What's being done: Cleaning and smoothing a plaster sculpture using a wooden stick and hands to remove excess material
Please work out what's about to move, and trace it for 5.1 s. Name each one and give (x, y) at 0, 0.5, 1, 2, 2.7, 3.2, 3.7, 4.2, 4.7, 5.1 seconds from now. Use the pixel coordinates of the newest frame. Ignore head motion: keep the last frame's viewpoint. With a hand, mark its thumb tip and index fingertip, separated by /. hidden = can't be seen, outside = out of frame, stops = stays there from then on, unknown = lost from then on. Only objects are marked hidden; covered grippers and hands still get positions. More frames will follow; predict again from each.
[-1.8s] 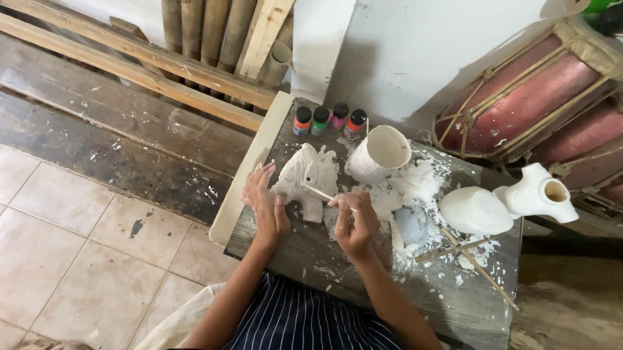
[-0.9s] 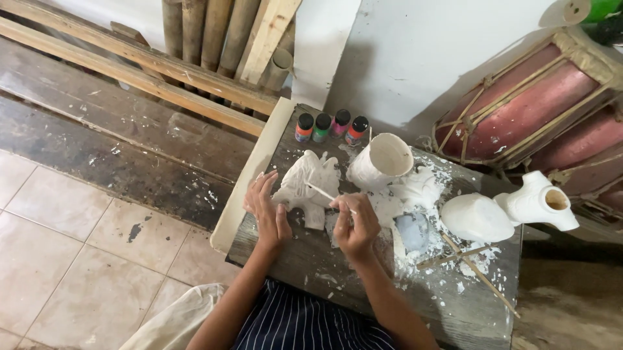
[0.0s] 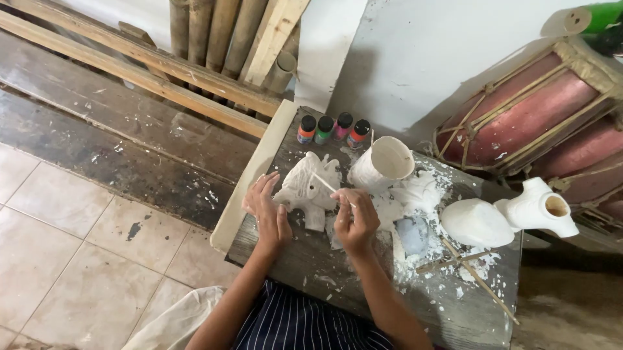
thin white plaster-coated stick: (332, 189) (333, 195) (326, 188) (319, 204) (329, 176) (324, 204) (343, 175) (339, 187) (341, 213) (350, 205)
right hand: (343, 194)/(333, 195) (357, 192)/(346, 196) (341, 193)/(333, 196) (333, 206)/(325, 209) (346, 174)/(335, 181) (342, 204)/(334, 205) (362, 176)/(356, 173) (348, 199)/(342, 193) (354, 225)/(345, 219) (374, 211)/(360, 210)

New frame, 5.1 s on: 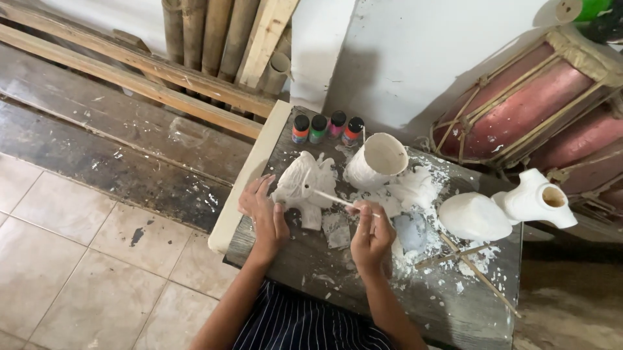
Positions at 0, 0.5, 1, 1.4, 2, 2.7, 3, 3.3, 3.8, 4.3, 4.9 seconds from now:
thin white plaster-coated stick: (343, 202) (338, 219) (350, 184) (345, 214) (345, 214) (344, 203) (350, 205) (351, 192) (356, 189) (335, 223) (330, 225)
left hand: (278, 207)/(274, 178) (279, 207)/(274, 178) (279, 207)/(275, 179) (279, 205)/(275, 179) (274, 201)/(271, 179) (272, 200)/(270, 179) stops
right hand: (367, 208)/(353, 206) (355, 224)/(345, 222) (371, 191)/(360, 191) (366, 216)/(354, 217) (359, 219)/(350, 218) (362, 213)/(353, 210) (378, 209)/(364, 209) (373, 202)/(362, 200) (377, 192)/(366, 193) (352, 226)/(344, 226) (343, 236)/(336, 233)

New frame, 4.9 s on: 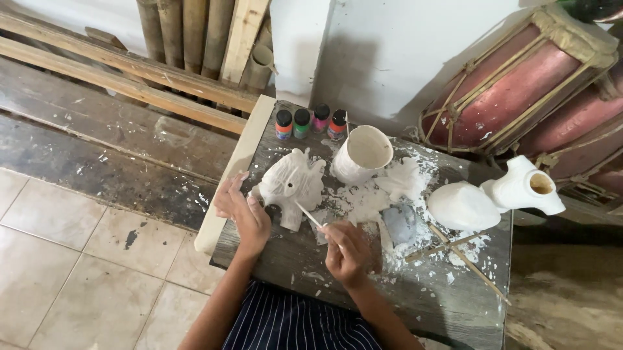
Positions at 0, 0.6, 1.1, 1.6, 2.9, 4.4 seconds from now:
thin white plaster-coated stick: (315, 222) (325, 189) (348, 185) (326, 222) (378, 155) (298, 209)
right hand: (330, 232)/(323, 230) (344, 204)/(335, 201) (371, 189)/(358, 190) (343, 228)/(334, 227) (376, 154)/(377, 154) (310, 223)/(305, 219)

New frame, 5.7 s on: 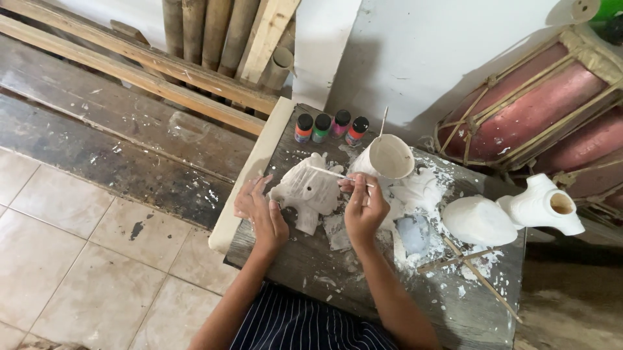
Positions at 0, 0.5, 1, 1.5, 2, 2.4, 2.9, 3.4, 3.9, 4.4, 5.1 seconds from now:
thin white plaster-coated stick: (339, 175) (338, 175) (332, 187) (319, 201) (316, 210) (334, 182) (322, 208) (321, 206) (347, 179) (323, 200) (318, 203)
right hand: (360, 177)/(350, 178) (357, 183)/(348, 181) (350, 193)/(341, 192) (334, 205)/(325, 206) (332, 215)/(323, 216) (362, 183)/(350, 184) (344, 212)/(334, 214) (337, 221)/(329, 218) (369, 183)/(359, 184) (342, 204)/(333, 206) (340, 206)/(331, 207)

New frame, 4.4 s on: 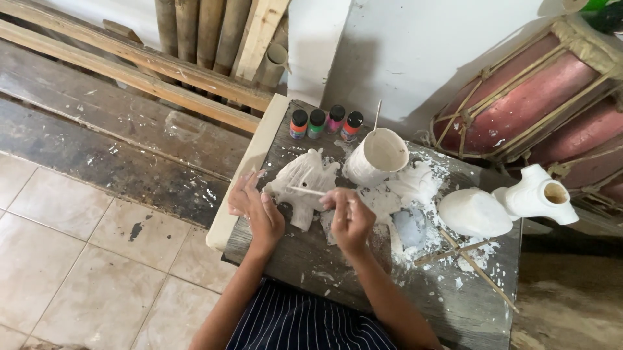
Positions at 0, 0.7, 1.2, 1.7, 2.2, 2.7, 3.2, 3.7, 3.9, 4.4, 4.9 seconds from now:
thin white plaster-coated stick: (319, 193) (315, 196) (318, 195) (337, 177) (315, 206) (315, 191) (327, 183) (318, 193) (321, 188) (333, 182) (339, 180)
right hand: (338, 197)/(330, 199) (336, 198)/(328, 200) (332, 210)/(324, 206) (358, 180)/(347, 183) (333, 213)/(324, 213) (330, 206)/(323, 205) (348, 189)/(337, 192) (334, 192)/(324, 197) (340, 188)/(329, 192) (355, 180)/(344, 183) (362, 179)/(349, 182)

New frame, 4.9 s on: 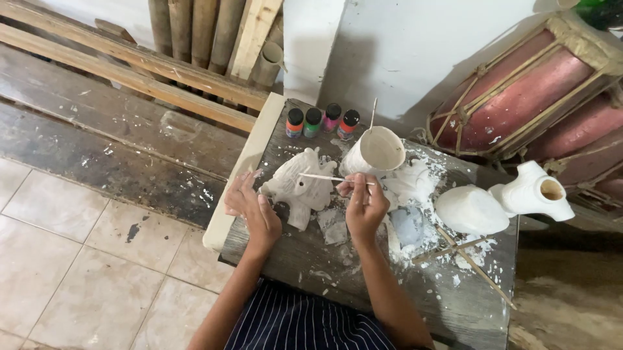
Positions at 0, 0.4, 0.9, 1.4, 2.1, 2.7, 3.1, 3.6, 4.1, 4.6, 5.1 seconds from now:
thin white plaster-coated stick: (335, 179) (324, 183) (316, 177) (315, 199) (315, 204) (307, 211) (335, 170) (324, 184) (303, 202) (323, 170) (332, 179)
right hand: (358, 177)/(346, 181) (350, 175)/(339, 181) (338, 172)/(327, 176) (338, 199)/(328, 203) (335, 203)/(326, 207) (322, 218)/(315, 217) (356, 177)/(346, 178) (347, 183)/(336, 187) (312, 219)/(307, 214) (341, 180)/(332, 180) (357, 180)/(344, 183)

